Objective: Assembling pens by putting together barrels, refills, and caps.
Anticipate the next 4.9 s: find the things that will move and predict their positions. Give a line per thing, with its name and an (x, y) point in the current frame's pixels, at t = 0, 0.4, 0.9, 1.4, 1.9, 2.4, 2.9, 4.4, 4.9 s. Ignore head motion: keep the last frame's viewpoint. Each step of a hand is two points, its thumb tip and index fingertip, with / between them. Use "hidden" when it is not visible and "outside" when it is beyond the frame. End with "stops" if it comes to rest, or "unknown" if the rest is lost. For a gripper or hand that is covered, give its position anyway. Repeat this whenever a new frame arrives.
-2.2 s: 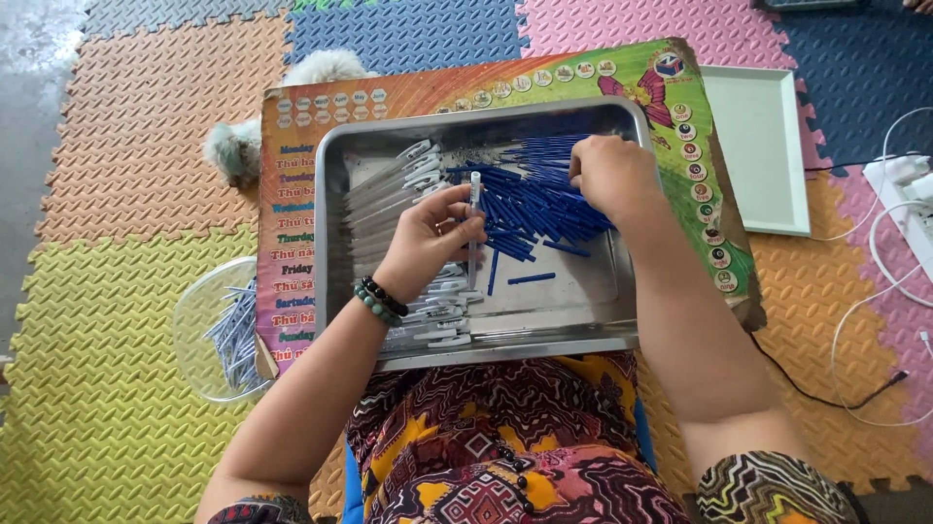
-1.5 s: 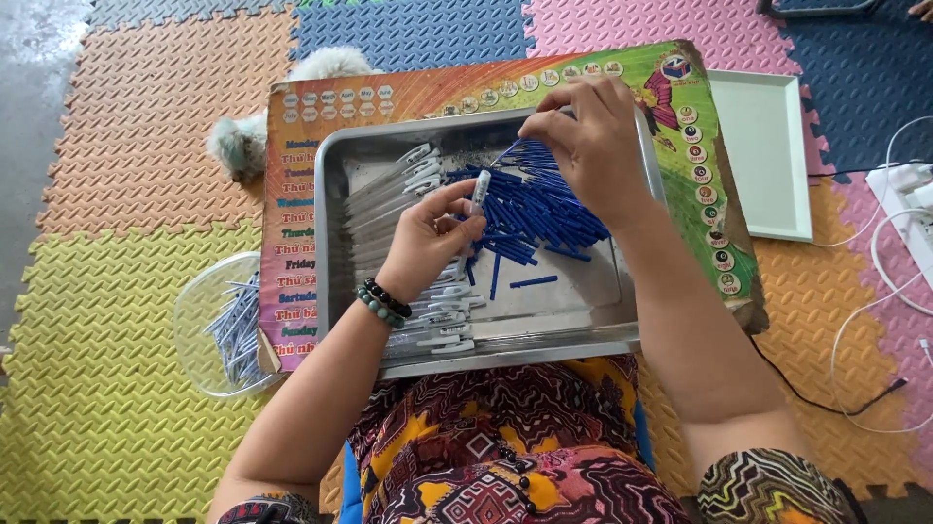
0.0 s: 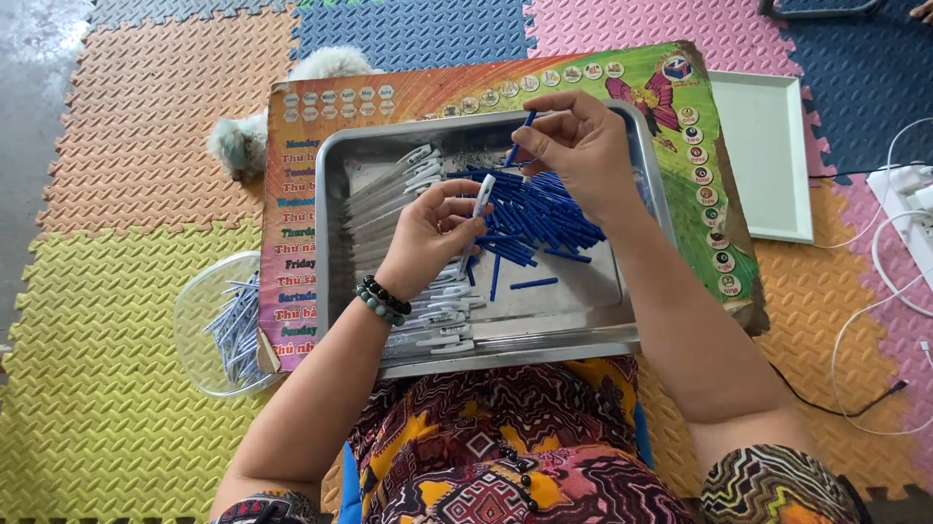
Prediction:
clear pen barrel with white clip: (475, 221) (479, 222) (477, 221) (474, 219) (475, 220) (467, 205) (205, 287) hidden hidden
clear pen barrel with white clip: hidden hidden hidden hidden hidden hidden hidden (428, 186) (456, 197)
short blue pen tube: (520, 138) (505, 158) (497, 169) hidden hidden hidden hidden hidden hidden
left hand: (483, 221)/(478, 184) (486, 226)/(482, 186) (482, 225)/(480, 186) (477, 222)/(477, 183) (480, 223)/(479, 184) (465, 212)/(463, 173) (205, 306)/(194, 284) (422, 200)/(427, 184) (450, 210)/(459, 188)
right hand: (518, 131)/(529, 106) (501, 147)/(513, 132) (502, 145)/(504, 140) (495, 163)/(497, 163) (498, 167)/(498, 168) (497, 153)/(501, 152) (518, 162)/(518, 158) (497, 138)/(493, 137) (490, 146)/(487, 144)

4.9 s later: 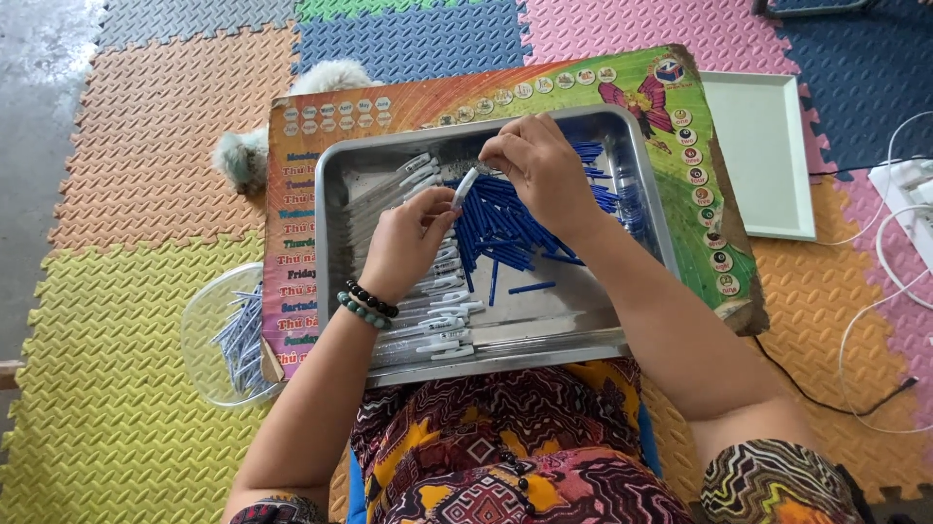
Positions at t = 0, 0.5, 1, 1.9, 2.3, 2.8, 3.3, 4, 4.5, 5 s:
clear pen barrel with white clip: (453, 204) (453, 205) (446, 199) (448, 200) (442, 202) (448, 213) (450, 214) (450, 213) (451, 215) (452, 224)
thin blue pen refill: hidden hidden hidden hidden (528, 146) (518, 178) (522, 188) hidden hidden hidden
thin blue pen refill: hidden hidden hidden hidden hidden hidden hidden (521, 154) (510, 158) (496, 173)
left hand: (448, 217)/(456, 195) (450, 219)/(457, 196) (446, 211)/(446, 189) (447, 214)/(447, 190) (440, 214)/(440, 176) (440, 229)/(443, 177) (443, 233)/(449, 181) (444, 231)/(448, 181) (443, 233)/(452, 182) (442, 236)/(459, 191)
right hand: (486, 154)/(482, 151) (476, 169)/(467, 161) (558, 173)/(556, 173) (557, 180)/(560, 184) (533, 149)/(528, 148) (513, 152)/(513, 113) (516, 179)/(508, 148) (540, 169)/(536, 163) (517, 160)/(512, 157) (503, 162)/(498, 163)

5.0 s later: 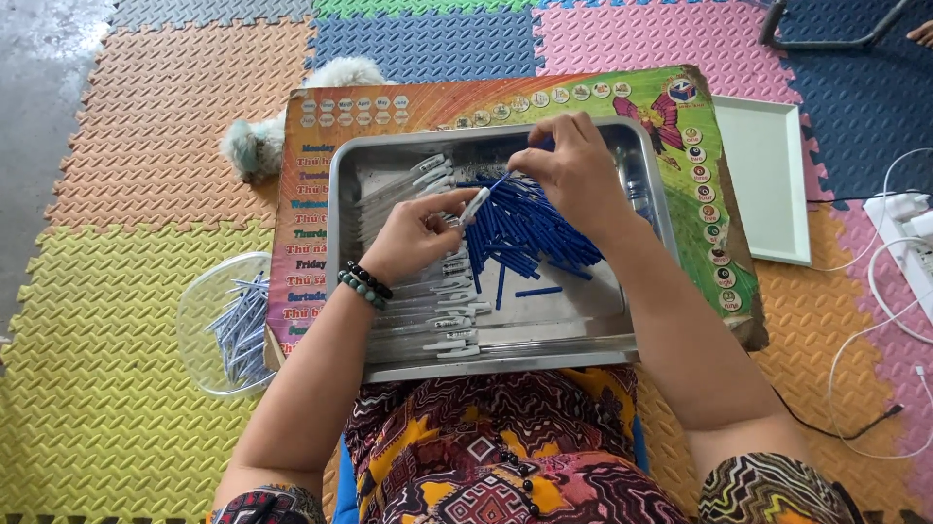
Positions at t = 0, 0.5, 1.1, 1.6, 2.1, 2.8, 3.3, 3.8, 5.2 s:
clear pen barrel with white clip: (464, 221) (466, 222) (457, 200) (458, 211) (473, 238) (430, 239) (440, 206) (456, 210) (472, 231)
thin blue pen refill: (510, 173) (507, 175) (464, 165) (457, 168) (505, 179) (535, 148) hidden hidden hidden
short blue pen tube: hidden hidden hidden (514, 157) (531, 173) (571, 139) hidden hidden hidden
left hand: (453, 233)/(472, 190) (453, 236)/(474, 196) (452, 218)/(455, 164) (456, 222)/(445, 147) (469, 240)/(488, 206) (445, 201)/(457, 185) (436, 191)/(438, 168) (460, 214)/(462, 188) (472, 222)/(473, 191)
right hand: (518, 163)/(513, 163) (509, 169)/(504, 168) (503, 250)/(510, 246) (513, 173)/(506, 144) (519, 144)/(524, 131) (563, 112)/(572, 95) (482, 224)/(485, 221) (493, 169)/(495, 167) (529, 175)/(528, 173)

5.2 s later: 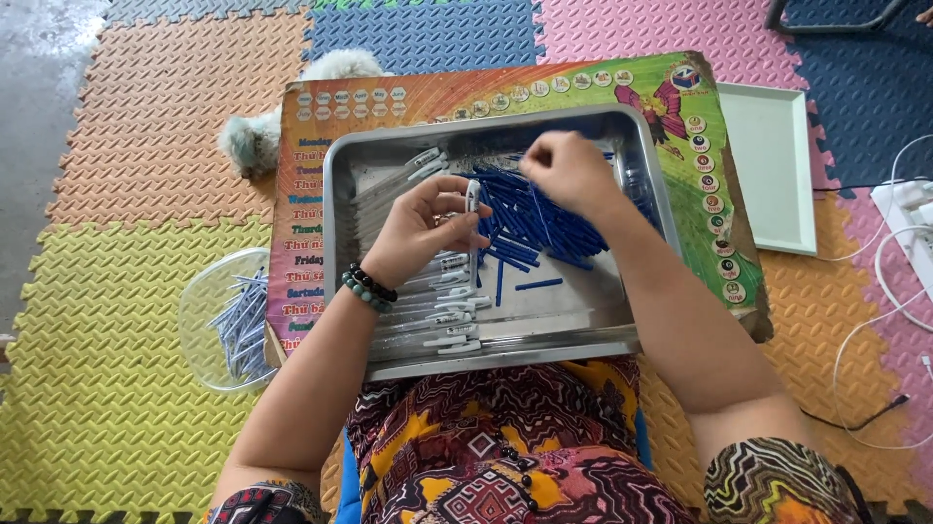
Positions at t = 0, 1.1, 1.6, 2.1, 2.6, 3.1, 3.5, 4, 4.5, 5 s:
clear pen barrel with white clip: (472, 226) (484, 231) (480, 228) (482, 227) (472, 205) (468, 198) (470, 192) (471, 193) (384, 152) hidden
short blue pen tube: hidden hidden (523, 175) (509, 166) (500, 161) (495, 168) (501, 159) hidden hidden hidden
left hand: (472, 217)/(473, 186) (485, 231)/(492, 200) (482, 224)/(486, 187) (485, 229)/(489, 190) (476, 213)/(477, 189) (470, 205)/(471, 187) (460, 214)/(467, 189) (461, 218)/(466, 195) (380, 192)/(369, 160) (248, 322)/(240, 313)
right hand: (529, 169)/(529, 167) (526, 128)/(523, 119) (516, 146)/(511, 145) (517, 138)/(515, 127) (509, 145)/(515, 134) (499, 157)/(500, 156) (508, 150)/(504, 154) (505, 155)/(504, 162) (519, 153)/(519, 148) (519, 162)/(523, 163)

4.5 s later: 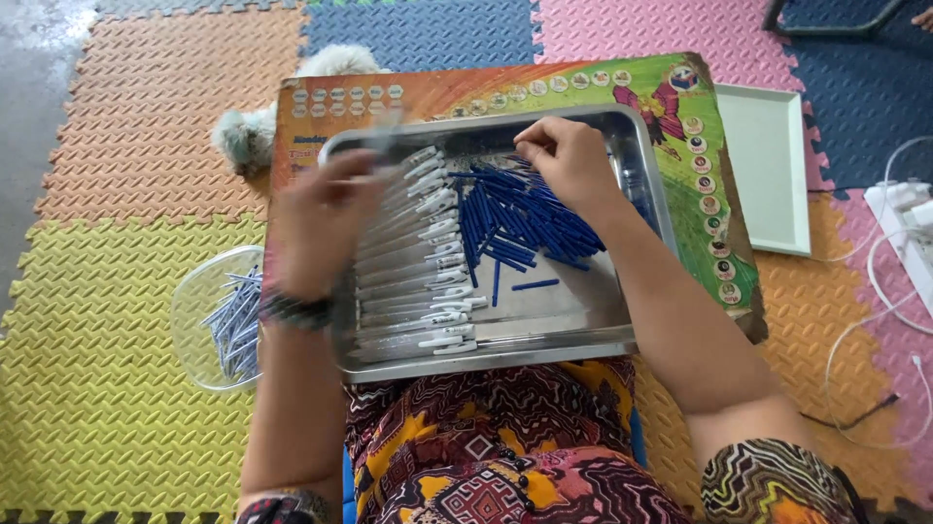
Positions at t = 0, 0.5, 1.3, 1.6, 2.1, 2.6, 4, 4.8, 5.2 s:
clear pen barrel with white clip: hidden hidden (438, 199) (461, 189) (472, 201) (493, 231) (492, 258) (482, 256) (494, 266)
thin blue pen refill: hidden hidden hidden hidden hidden (517, 155) (534, 188) hidden hidden
left hand: (378, 189)/(367, 157) (246, 321)/(238, 312) (430, 202)/(428, 199) (457, 199)/(461, 186) (462, 209)/(467, 194) (494, 235)/(495, 207) (495, 261)/(498, 234) (480, 254)/(481, 227) (494, 269)/(498, 235)
right hand: (518, 150)/(518, 144) (518, 159)/(522, 160) (504, 150)/(501, 148) (499, 152)/(498, 151) (503, 161)/(498, 155) (539, 162)/(540, 163) (533, 197)/(557, 135) (552, 250)/(547, 239) (550, 172)/(543, 166)

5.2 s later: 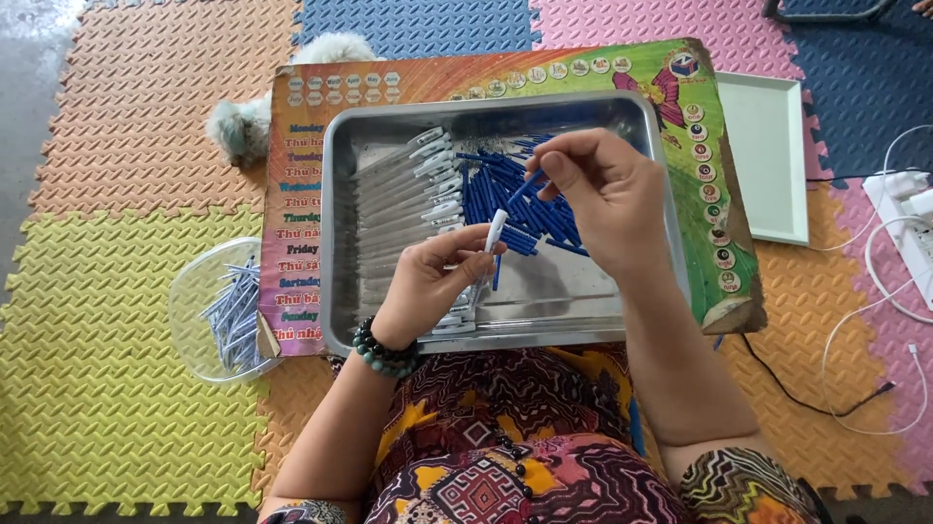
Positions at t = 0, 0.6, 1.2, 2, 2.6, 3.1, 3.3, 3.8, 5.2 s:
clear pen barrel with white clip: (488, 255) (488, 257) (481, 250) (480, 250) (335, 236) hidden hidden hidden hidden
clear pen barrel with white clip: hidden hidden hidden hidden hidden hidden hidden (421, 295) (444, 243)
short blue pen tube: (525, 188) (506, 200) (495, 195) hidden hidden hidden hidden hidden hidden
left hand: (489, 257)/(493, 224) (490, 258)/(492, 224) (481, 255)/(487, 223) (478, 254)/(482, 222) (350, 228)/(336, 196) (205, 301)/(182, 279) (289, 262)/(291, 231) (426, 296)/(431, 287) (444, 246)/(447, 216)
right hand: (547, 159)/(539, 153) (502, 173)/(507, 166) (504, 182)/(494, 171) (503, 198)/(490, 198) (520, 195)/(517, 194) (520, 222)/(527, 223) (517, 229)/(524, 225) (501, 201)/(487, 189) (575, 196)/(578, 201)

